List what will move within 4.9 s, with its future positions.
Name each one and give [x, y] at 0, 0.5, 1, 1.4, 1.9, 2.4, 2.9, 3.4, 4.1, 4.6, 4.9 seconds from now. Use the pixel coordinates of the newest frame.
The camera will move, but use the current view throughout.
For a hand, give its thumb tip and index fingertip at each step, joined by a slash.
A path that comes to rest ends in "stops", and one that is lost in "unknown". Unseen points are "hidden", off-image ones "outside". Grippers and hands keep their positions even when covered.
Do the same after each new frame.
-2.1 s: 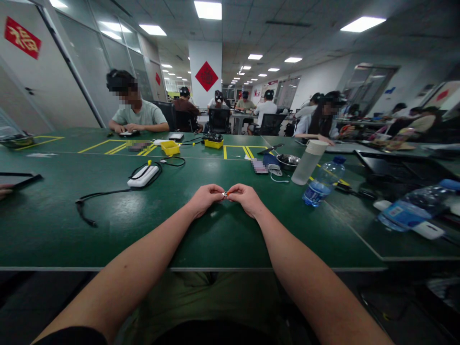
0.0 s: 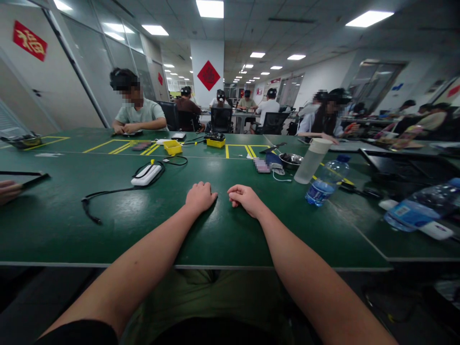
left hand: [217, 193]/[211, 194] [171, 190]/[164, 192] unknown

